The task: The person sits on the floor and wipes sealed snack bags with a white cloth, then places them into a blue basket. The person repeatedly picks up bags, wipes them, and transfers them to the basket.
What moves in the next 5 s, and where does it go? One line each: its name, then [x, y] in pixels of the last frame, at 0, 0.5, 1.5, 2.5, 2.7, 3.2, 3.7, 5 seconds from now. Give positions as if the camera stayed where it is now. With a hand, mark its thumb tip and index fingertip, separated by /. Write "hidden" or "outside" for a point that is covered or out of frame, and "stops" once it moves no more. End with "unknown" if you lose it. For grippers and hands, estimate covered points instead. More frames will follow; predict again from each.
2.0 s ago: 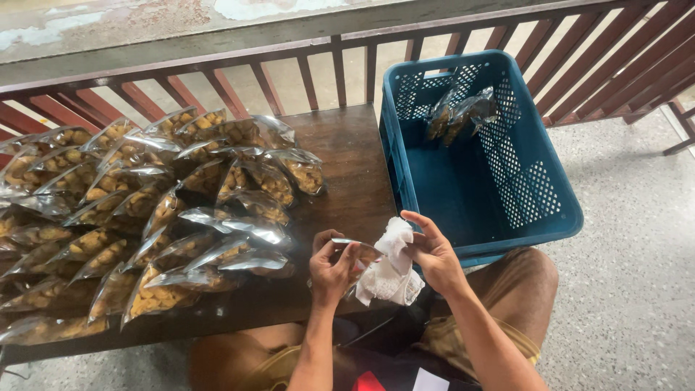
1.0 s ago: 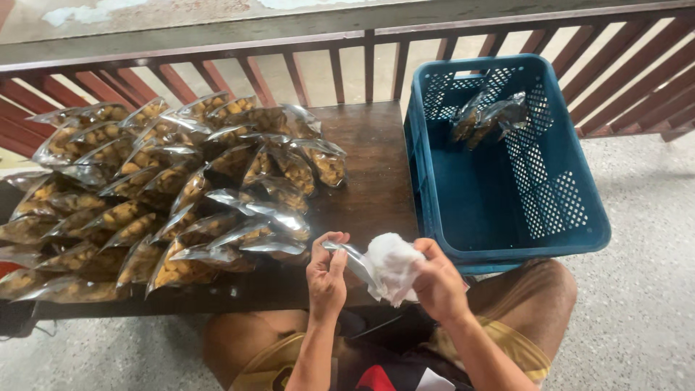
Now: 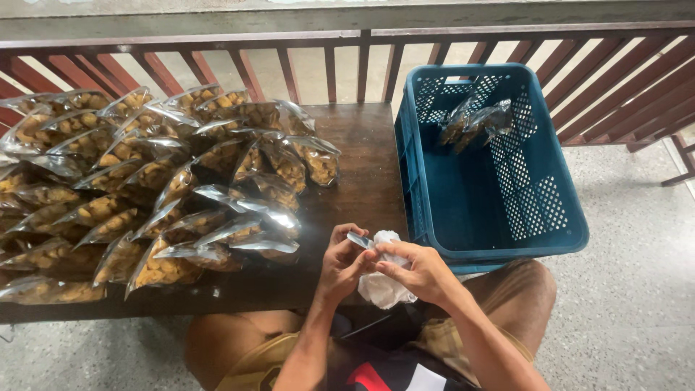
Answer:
clear snack bag: [362, 245] [361, 244] [360, 248] [350, 288] [349, 290] [351, 290] [351, 291] [356, 251]
left hand: [372, 251]/[374, 249] [371, 252]/[373, 249] [365, 254]/[369, 248] [360, 248]/[348, 256] [357, 249]/[349, 256] [355, 253]/[350, 258] [354, 255]/[348, 258] [347, 234]/[346, 228]
right hand: [381, 265]/[377, 248] [378, 259]/[371, 250] [380, 259]/[373, 248] [367, 257]/[365, 258] [367, 257]/[365, 260] [365, 260]/[364, 262] [362, 258]/[363, 261] [393, 272]/[389, 226]

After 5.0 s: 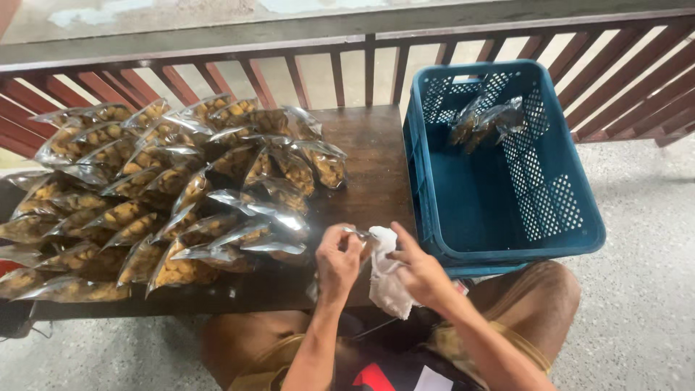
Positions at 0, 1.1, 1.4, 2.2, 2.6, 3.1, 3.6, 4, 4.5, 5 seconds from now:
white cloth: [388, 277] [506, 207] [504, 200] [627, 189] [594, 177] [588, 171] [485, 224] [440, 239] [412, 308] [435, 264]
clear snack bag: [356, 248] [385, 191] [367, 190] [342, 184] stops
clear snack bag: [482, 126] [482, 126] [482, 126] [482, 126] [483, 119] [501, 114] [432, 234] [390, 252] [373, 271] [365, 271]
left hand: [351, 232]/[350, 225] [383, 188]/[362, 173] [376, 222]/[348, 204] [423, 198]/[420, 190] [491, 112]/[494, 106] [532, 104]/[528, 99] [457, 237]/[451, 244] [408, 253]/[412, 251] [401, 263]/[383, 235] [393, 272]/[381, 259]
right hand: [399, 268]/[393, 222] [539, 158]/[500, 154] [548, 166]/[513, 156] [662, 180]/[624, 161] [618, 160]/[583, 151] [584, 150]/[566, 134] [432, 234]/[453, 199] [400, 251]/[409, 221] [395, 279]/[384, 274] [390, 251]/[384, 256]

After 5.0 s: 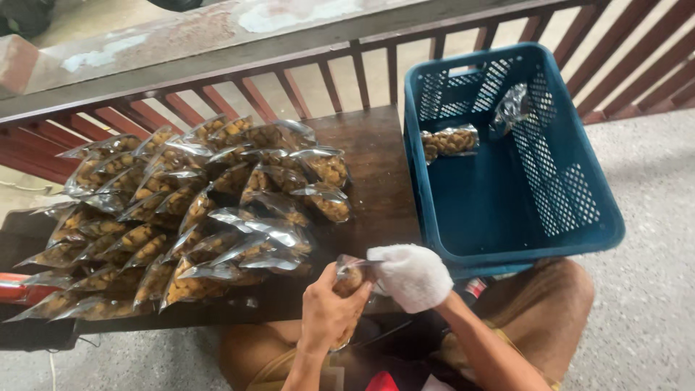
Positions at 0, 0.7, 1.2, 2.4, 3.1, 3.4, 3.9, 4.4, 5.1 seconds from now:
white cloth: [410, 276] [429, 276] [404, 272] [419, 283] [415, 287] [410, 283] [413, 281] [420, 279] [422, 279]
clear snack bag: [351, 282] [373, 283] [369, 284] [366, 260] [360, 265] [360, 260] [363, 258] [366, 265] [371, 264]
left hand: [368, 285]/[359, 272] [358, 259]/[364, 255] [369, 259]/[368, 256] [368, 254]/[372, 258] [360, 256]/[364, 261] [363, 259]/[364, 259] [361, 259]/[364, 262] [358, 253]/[354, 241] [373, 256]/[374, 256]
right hand: [365, 264]/[361, 269] [393, 290]/[393, 262] [385, 270]/[380, 259] [384, 280]/[382, 270] [383, 280]/[380, 272] [375, 279]/[368, 264] [382, 286]/[379, 284] [402, 262]/[392, 252] [409, 261]/[393, 262]

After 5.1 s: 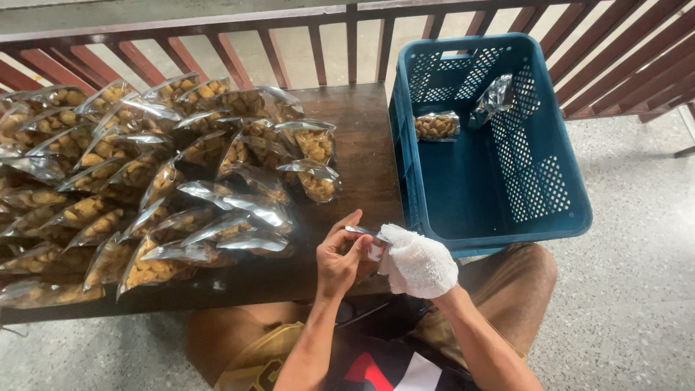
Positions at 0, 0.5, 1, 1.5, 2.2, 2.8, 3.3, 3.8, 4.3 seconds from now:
white cloth: [418, 262] [418, 263] [401, 252] [398, 251] [440, 210] [560, 214] [601, 186] [425, 216] [407, 238]
clear snack bag: [367, 247] [366, 248] [366, 256] [355, 241] [303, 204] stops
clear snack bag: [492, 100] [492, 100] [492, 100] [492, 100] [492, 100] [489, 101] [492, 102] [396, 216] [361, 245]
left hand: [369, 238]/[368, 238] [365, 238]/[368, 237] [372, 247]/[366, 247] [346, 240]/[343, 233] [368, 240]/[369, 240] [495, 97]/[502, 91] [507, 95]/[495, 94] [412, 232]/[411, 217] [372, 259]/[376, 255]
right hand: [404, 244]/[387, 245] [395, 254]/[388, 241] [381, 260]/[380, 241] [366, 252]/[368, 240] [463, 177]/[453, 163] [578, 208]/[568, 199] [576, 173]/[598, 146] [402, 218]/[399, 186] [367, 257]/[379, 228]

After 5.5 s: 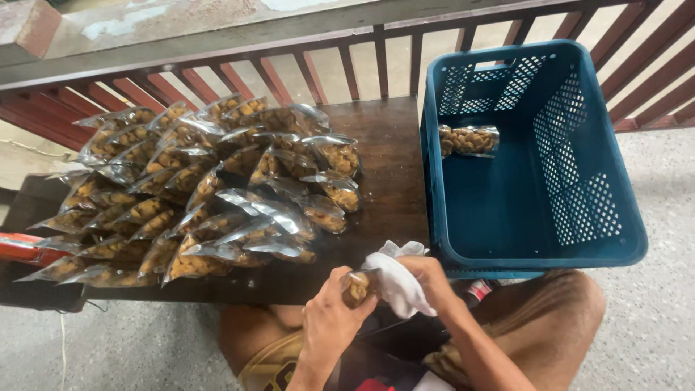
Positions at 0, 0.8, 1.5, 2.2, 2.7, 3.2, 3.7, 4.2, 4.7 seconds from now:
white cloth: [400, 279] [408, 271] [410, 275] [405, 278] [393, 277] [388, 275] [368, 272] [338, 257] [516, 221]
clear snack bag: [357, 288] [370, 251] [370, 254] [366, 257] [358, 254] [347, 265] [341, 263] [316, 262] [324, 243]
left hand: [374, 296]/[350, 265] [368, 245]/[370, 251] [370, 249]/[372, 246] [364, 247]/[367, 252] [371, 251]/[369, 250] [370, 256]/[370, 256] [343, 259]/[351, 253] [348, 272]/[331, 258] [372, 262]/[369, 263]
right hand: [386, 274]/[377, 267] [404, 263]/[394, 253] [400, 269]/[390, 255] [394, 274]/[381, 257] [386, 273]/[382, 252] [380, 271]/[380, 257] [365, 271]/[363, 251] [339, 253]/[326, 231] [591, 217]/[568, 190]

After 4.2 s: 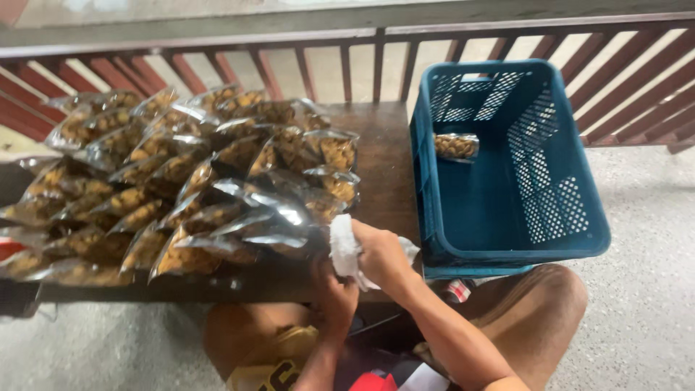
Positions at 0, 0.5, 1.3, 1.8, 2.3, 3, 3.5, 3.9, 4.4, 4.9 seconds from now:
white cloth: [350, 249] [511, 220] [552, 238] [579, 211] [465, 244] [414, 261] [395, 278] [420, 282] [431, 258] [447, 266]
clear snack bag: [323, 255] [333, 236] stops
clear snack bag: [456, 147] [456, 147] [449, 147] [463, 147] [449, 181] [397, 244] [388, 262] [384, 258] [383, 264] [389, 277]
left hand: [350, 268]/[335, 253] [374, 258]/[371, 260] [423, 156]/[420, 143] [461, 132]/[454, 127] [430, 215]/[443, 202] [387, 271]/[400, 258] [379, 270]/[393, 258] [363, 258]/[373, 258] [391, 262]/[377, 242] [395, 295]/[376, 262]
right hand: [350, 244]/[339, 222] [576, 216]/[555, 194] [582, 219]/[564, 210] [595, 180]/[576, 164] [430, 260]/[448, 226] [394, 280]/[405, 240] [386, 291]/[396, 257] [414, 291]/[414, 237] [408, 277]/[412, 240] [404, 279]/[403, 260]

